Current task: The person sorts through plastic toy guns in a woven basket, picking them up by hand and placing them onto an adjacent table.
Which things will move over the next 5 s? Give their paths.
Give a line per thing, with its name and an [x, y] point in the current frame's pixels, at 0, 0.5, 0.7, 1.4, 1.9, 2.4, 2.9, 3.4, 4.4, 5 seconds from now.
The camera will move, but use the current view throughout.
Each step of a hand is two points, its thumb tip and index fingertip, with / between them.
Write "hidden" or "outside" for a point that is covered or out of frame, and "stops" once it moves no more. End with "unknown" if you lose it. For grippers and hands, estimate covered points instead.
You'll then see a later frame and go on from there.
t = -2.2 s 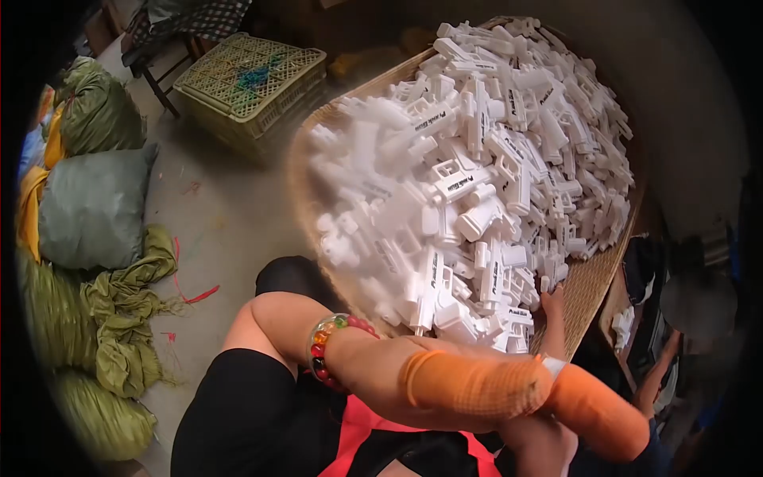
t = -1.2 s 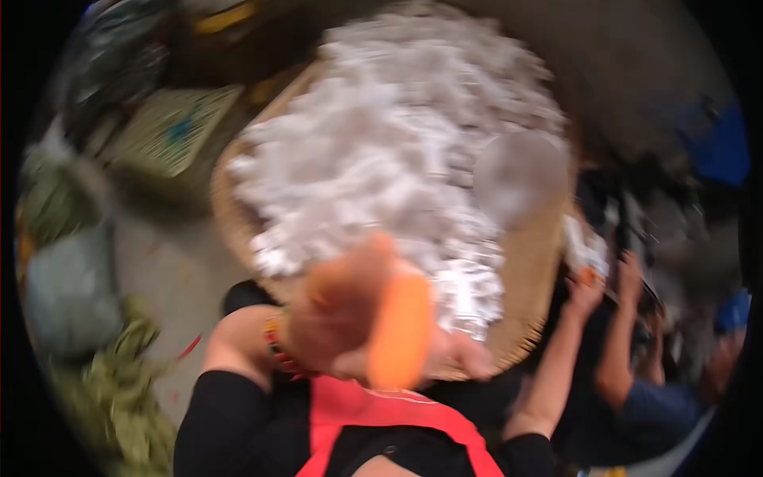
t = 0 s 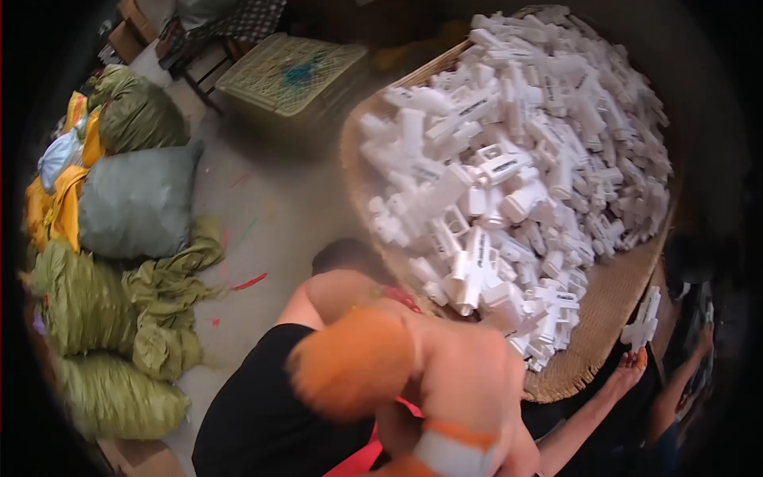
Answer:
white plastic toy gun: [641, 320] [679, 324] [682, 326] [698, 328] [698, 328] [698, 328] hidden hidden hidden hidden
white plastic toy gun: hidden hidden hidden hidden [588, 305] [627, 255] [627, 295] [673, 301] [702, 323] hidden
white plastic toy gun: hidden hidden hidden hidden hidden hidden hidden hidden [700, 298] [687, 290]
left hand: [230, 341]/outside [604, 294]/[527, 452] [611, 375]/outside [608, 342]/[610, 348] [595, 299]/[599, 264] [592, 266]/[592, 228] [564, 346]/[593, 321] [575, 336]/[599, 316] [594, 292]/[609, 246] [599, 291]/[605, 252]
right hand: [646, 353]/[644, 350] [655, 335]/[658, 339] [661, 321]/[668, 329] [549, 271]/[571, 231] [571, 356]/[620, 294] [607, 313]/[601, 313] [632, 316]/[635, 308] [656, 304]/[667, 306] [685, 293]/[695, 267] [623, 310]/[614, 280]

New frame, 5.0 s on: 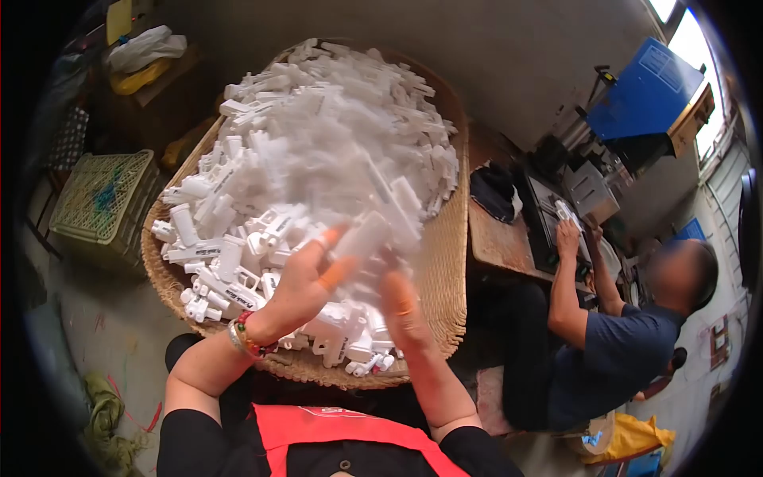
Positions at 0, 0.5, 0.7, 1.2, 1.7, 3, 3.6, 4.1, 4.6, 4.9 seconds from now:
white plastic toy gun: [381, 223] [497, 230] [496, 230] [496, 230] [496, 230] hidden hidden hidden hidden hidden
white plastic toy gun: hidden hidden hidden [399, 271] [370, 226] [517, 242] [498, 225] hidden hidden hidden
white plastic toy gun: hidden hidden hidden hidden hidden hidden [392, 247] [341, 198] [401, 238] [507, 244]
left hand: [356, 269]/[351, 237] [358, 293]/[368, 265] [352, 280]/[361, 259] [362, 310]/[371, 268] [333, 259]/[335, 223] [371, 305]/[383, 280] [360, 300]/[371, 261] [332, 248]/[329, 210] [351, 266]/[359, 248] [350, 264]/[361, 246]
right hand: [394, 269]/[380, 251] [507, 240]/[501, 244] [466, 254]/[463, 250] [408, 267]/[417, 255] [406, 267]/[399, 262] [502, 242]/[491, 245] [414, 242]/[424, 237] [427, 263]/[417, 252] [414, 266]/[397, 265] [506, 243]/[500, 247]

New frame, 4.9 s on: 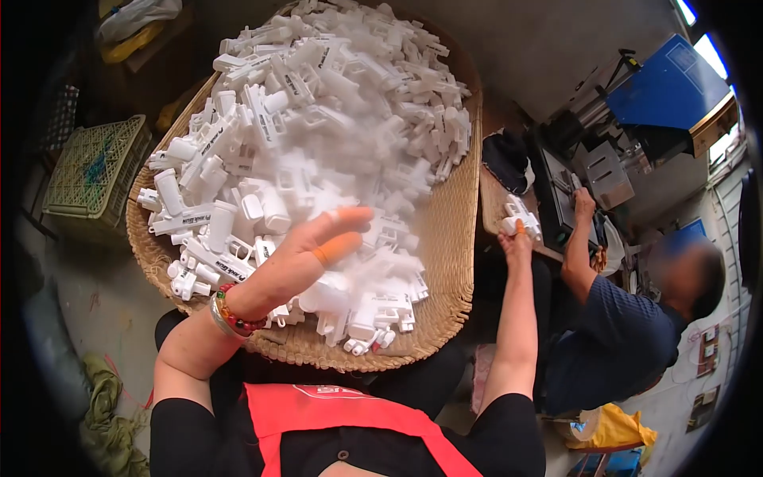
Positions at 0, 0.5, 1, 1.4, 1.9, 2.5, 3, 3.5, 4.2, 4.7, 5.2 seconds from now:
white plastic toy gun: hidden [391, 262] [426, 218] [344, 190] [371, 208] [389, 222] [484, 213] [506, 234] [531, 222] stops
white plastic toy gun: hidden hidden hidden hidden hidden hidden hidden hidden [412, 235] [488, 229] [520, 252]
left hand: [354, 237]/[367, 215] [360, 258]/[374, 234] [357, 258]/[360, 209] [349, 241]/[357, 208] [363, 253]/[377, 230] [376, 275]/[385, 253] [387, 302]/[396, 276] [396, 310]/[402, 291] [391, 259]/[389, 223] [442, 227]/[443, 208] [479, 278]/[481, 241]
right hand: [518, 217]/[511, 220] [403, 273]/[405, 247] [461, 244]/[432, 249] [371, 295]/[382, 257] [429, 255]/[421, 261] [390, 282]/[381, 260] [477, 231]/[470, 229] [505, 240]/[495, 243] [510, 237]/[525, 235] [490, 237]/[490, 224] [506, 245]/[496, 237]

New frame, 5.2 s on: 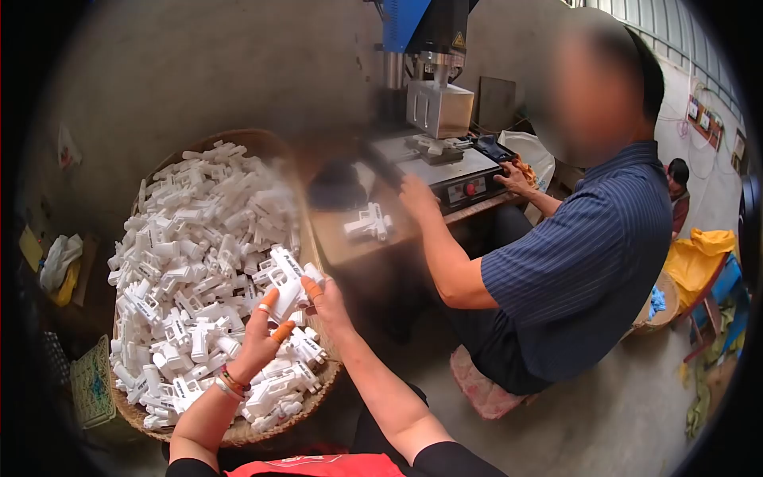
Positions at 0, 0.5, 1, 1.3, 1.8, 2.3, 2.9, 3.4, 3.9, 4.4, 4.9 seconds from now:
white plastic toy gun: [288, 280] [286, 285] [343, 234] [350, 224] [350, 224] [350, 224] [350, 224] hidden hidden hidden hidden
white plastic toy gun: hidden hidden hidden hidden [286, 329] [263, 268] [278, 263] [321, 236] [313, 226] stops
white plastic toy gun: hidden hidden hidden hidden hidden hidden hidden hidden hidden [190, 270] [232, 282]
left hand: [290, 324]/[274, 292] [284, 324]/[270, 296] [336, 259]/[333, 246] [297, 271]/[309, 258] [313, 360]/[316, 343] [262, 291]/[260, 262] [272, 292]/[258, 264] [332, 257]/[321, 235] [195, 281]/[198, 268] [180, 270]/[181, 269] [238, 315]/[222, 279]
right hand: [305, 276]/[309, 273] [301, 281]/[317, 266] [327, 264]/[327, 254] [342, 259]/[346, 246] [319, 264]/[317, 257] [322, 263]/[324, 255] [303, 266]/[316, 260] [352, 258]/[368, 245] [312, 270]/[314, 260] [244, 305]/[252, 272] [271, 285]/[274, 280]

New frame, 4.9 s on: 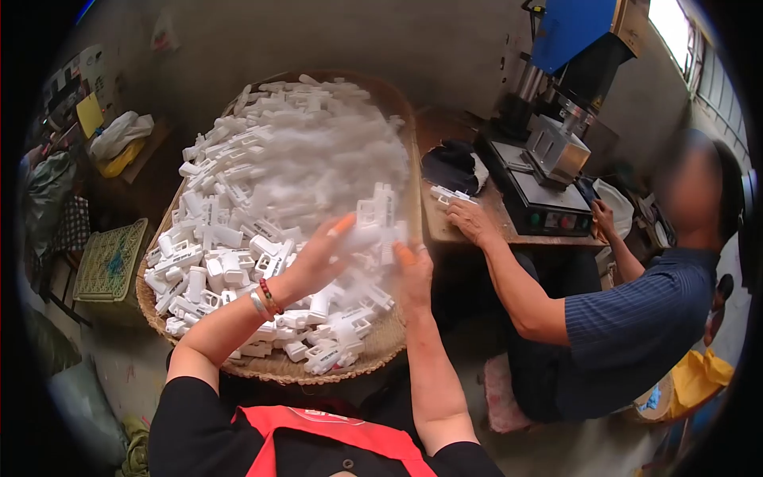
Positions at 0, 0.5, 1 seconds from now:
white plastic toy gun: [378, 227] [420, 205] [451, 200]
left hand: [352, 258]/[355, 218] [400, 227]/[400, 203] [411, 210]/[408, 193]
right hand: [397, 241]/[398, 237] [460, 245]/[454, 240] [466, 246]/[461, 239]

